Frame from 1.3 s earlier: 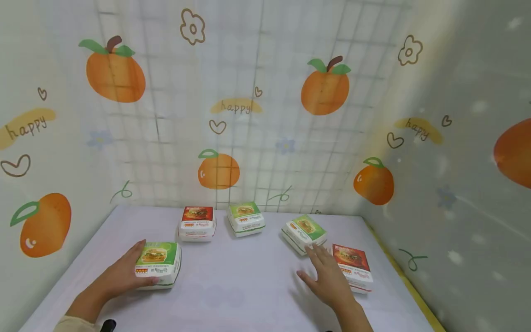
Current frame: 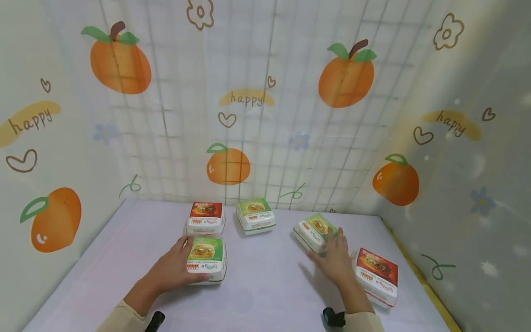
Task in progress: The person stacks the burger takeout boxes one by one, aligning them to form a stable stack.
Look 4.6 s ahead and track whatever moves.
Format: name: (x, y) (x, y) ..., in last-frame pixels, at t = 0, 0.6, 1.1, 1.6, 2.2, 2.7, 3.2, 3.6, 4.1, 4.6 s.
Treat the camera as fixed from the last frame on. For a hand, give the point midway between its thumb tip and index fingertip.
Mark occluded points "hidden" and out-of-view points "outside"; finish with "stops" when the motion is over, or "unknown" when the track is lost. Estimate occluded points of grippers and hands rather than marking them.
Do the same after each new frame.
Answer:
green and white burger box: (207, 259) (213, 262) (217, 264) (221, 263) (222, 264) (228, 263) (234, 262) (236, 262) (240, 261) (243, 261)
green and white burger box: (315, 233) (316, 233) (314, 233) (311, 234) (307, 239) (303, 242) (297, 243) (294, 242) (284, 243) (275, 242)
left hand: (221, 250) (224, 252) (226, 257) (233, 256) (232, 256) (237, 255) (242, 255) (245, 255) unknown
right hand: (333, 235) (335, 233) (334, 231) (331, 234) (332, 238) (331, 240) (325, 241) (320, 240) (311, 240) (302, 240)

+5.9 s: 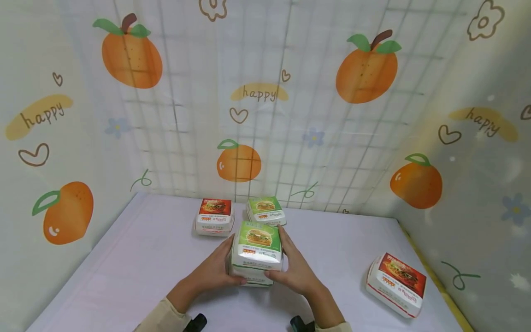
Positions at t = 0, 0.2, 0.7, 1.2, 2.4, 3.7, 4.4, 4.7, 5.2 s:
red and white burger box: (397, 284) (397, 284) (397, 284) (397, 284) (397, 284) (397, 284) (397, 284) (397, 284) (386, 286)
right hand: (287, 243) (286, 243) (286, 244) (286, 243) (289, 247) (287, 247) (298, 249) (333, 243) (400, 245)

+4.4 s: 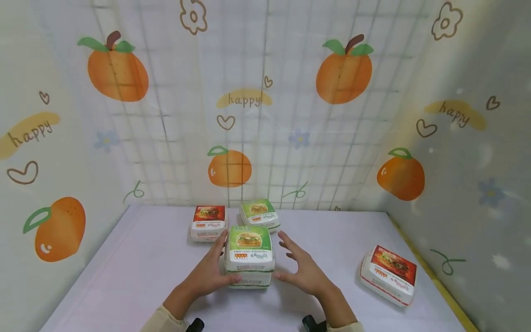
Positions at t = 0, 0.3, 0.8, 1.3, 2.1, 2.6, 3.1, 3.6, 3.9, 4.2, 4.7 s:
red and white burger box: (389, 274) (389, 274) (378, 276) (378, 273) (322, 261) (324, 261) (313, 256) (305, 251) (305, 244) (309, 233) (295, 225)
right hand: (292, 247) (325, 239) (389, 236) (389, 247) (336, 239) (338, 254) (333, 251) (327, 245) (330, 238) (333, 228) (320, 221)

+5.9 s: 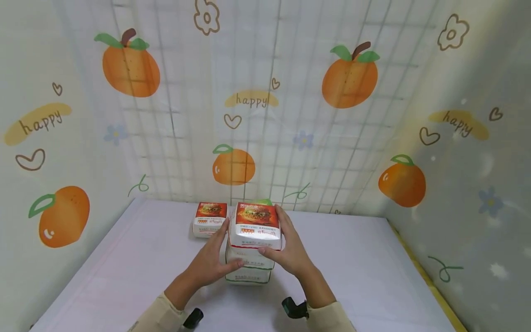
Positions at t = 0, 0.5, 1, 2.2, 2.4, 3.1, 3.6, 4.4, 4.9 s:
left hand: (255, 235) (255, 236) (254, 236) (255, 230) (254, 231) (253, 233) (235, 225) (225, 212) (223, 216)

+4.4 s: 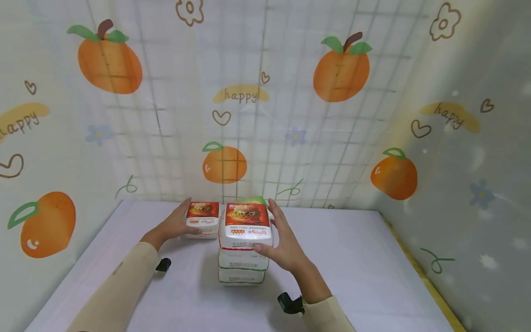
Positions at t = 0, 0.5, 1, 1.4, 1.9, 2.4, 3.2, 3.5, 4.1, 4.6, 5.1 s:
red and white burger box: (202, 219) (200, 220) (201, 221) (198, 209) (194, 188) (208, 180) (246, 198) (250, 199) stops
left hand: (217, 212) (215, 216) (213, 216) (209, 207) (205, 187) (218, 178) (251, 189) (253, 193) (253, 196) stops
right hand: (277, 217) (278, 217) (279, 217) (279, 215) (280, 212) (279, 210) (284, 204) (289, 200) (290, 204) stops

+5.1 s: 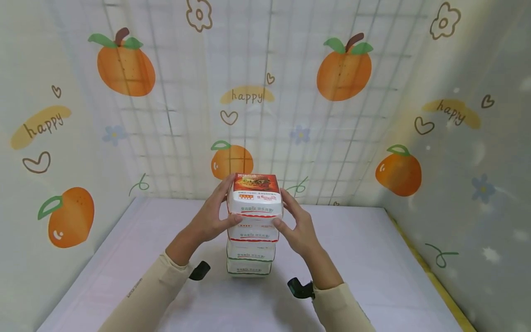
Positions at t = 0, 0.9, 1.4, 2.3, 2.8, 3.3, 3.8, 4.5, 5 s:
left hand: (257, 192) (256, 196) (255, 196) (254, 198) (253, 201) (247, 203) (247, 207) (248, 209) (247, 197)
right hand: (292, 201) (291, 204) (291, 205) (293, 207) (299, 205) (308, 198) (286, 205) (279, 207) (284, 203)

